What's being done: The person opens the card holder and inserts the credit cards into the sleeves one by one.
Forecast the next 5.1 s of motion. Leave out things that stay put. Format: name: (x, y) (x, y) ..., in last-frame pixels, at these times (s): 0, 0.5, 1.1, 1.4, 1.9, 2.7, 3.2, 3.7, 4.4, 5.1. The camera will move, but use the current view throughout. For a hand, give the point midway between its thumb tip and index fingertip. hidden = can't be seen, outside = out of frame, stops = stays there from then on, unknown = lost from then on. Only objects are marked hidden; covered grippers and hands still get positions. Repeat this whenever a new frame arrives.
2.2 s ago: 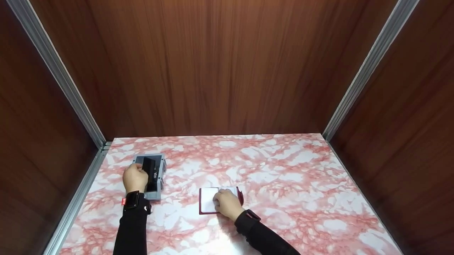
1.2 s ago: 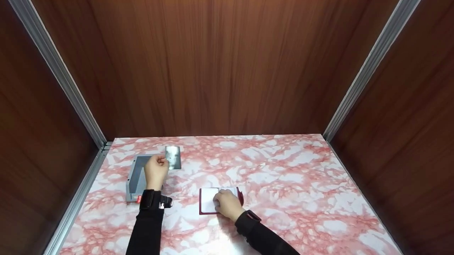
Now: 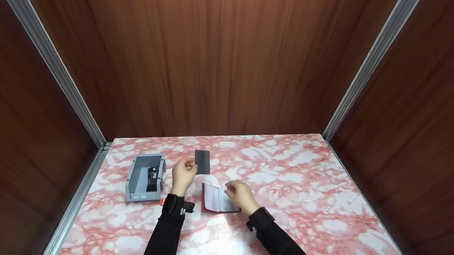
plain black card: (202, 162) (214, 168) (222, 175) (224, 176) (224, 177) (226, 185) (225, 188) (223, 191) (223, 195) (222, 197)
left hand: (199, 160) (211, 166) (219, 173) (221, 175) (221, 176) (209, 183) (207, 187) (205, 190) stops
right hand: (229, 186) (232, 177) (233, 171) (233, 171) (232, 172) (235, 180) (234, 183) (232, 186) (231, 190) (230, 192)

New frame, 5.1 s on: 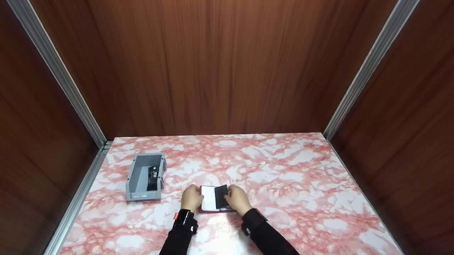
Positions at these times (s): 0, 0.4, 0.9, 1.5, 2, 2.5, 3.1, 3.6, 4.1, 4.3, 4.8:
plain black card: (222, 196) (221, 197) (221, 198) (218, 198) (214, 198) (210, 198) stops
right hand: (230, 191) (230, 191) (230, 193) (227, 192) (224, 194) (221, 195) (227, 189) (235, 187) stops

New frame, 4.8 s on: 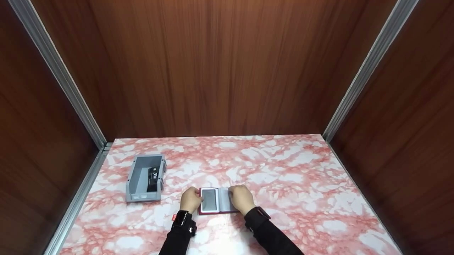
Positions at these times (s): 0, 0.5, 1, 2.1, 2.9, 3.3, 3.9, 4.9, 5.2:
left hand: (205, 193) (205, 193) (205, 193) (204, 193) (208, 201) stops
right hand: (234, 190) (233, 194) (225, 195) (216, 198) (217, 197) (217, 198) (219, 191) (234, 199) (235, 202)

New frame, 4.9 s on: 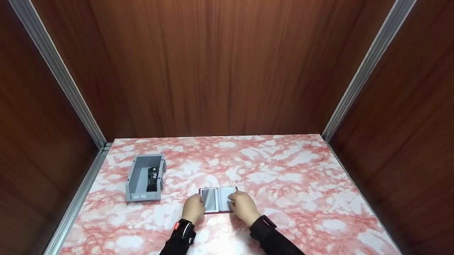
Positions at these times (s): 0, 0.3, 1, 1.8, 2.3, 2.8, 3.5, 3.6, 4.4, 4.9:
left hand: (205, 203) (205, 203) (204, 202) (189, 181) (164, 168) (155, 172) (155, 178) stops

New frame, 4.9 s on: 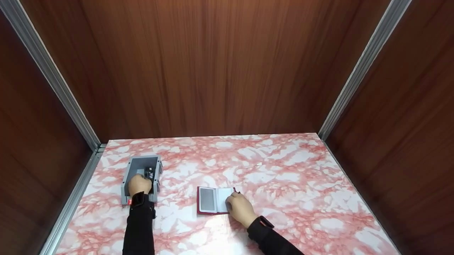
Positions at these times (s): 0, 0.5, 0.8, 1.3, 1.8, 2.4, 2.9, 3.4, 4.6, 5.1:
black VIP card: (150, 176) (150, 174) (150, 173) (151, 173) (152, 172) (148, 169) (148, 163) (163, 159) (208, 177) (218, 183)
left hand: (148, 180) (150, 178) (150, 177) (150, 175) (152, 175) (148, 173) (148, 167) (162, 165) (206, 183) (217, 188)
right hand: (233, 203) (233, 203) (233, 203) (233, 203) (232, 203) (232, 203) (232, 203) (232, 203) (227, 178) (228, 179)

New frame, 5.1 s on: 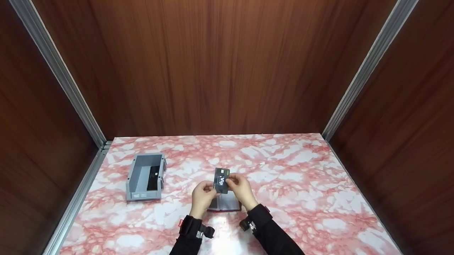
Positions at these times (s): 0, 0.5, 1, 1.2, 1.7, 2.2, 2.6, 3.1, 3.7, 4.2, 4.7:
black VIP card: (221, 181) (223, 182) (225, 184) (224, 186) (226, 191) (225, 193) (224, 195) (223, 196) (221, 197) (217, 197) (213, 198)
left hand: (220, 186) (221, 186) (208, 181) (206, 183) (206, 188) (205, 193) stops
right hand: (231, 177) (232, 177) (233, 180) (233, 182) (234, 186) (234, 187) (233, 189) (231, 190) (230, 192) (226, 192) (223, 192)

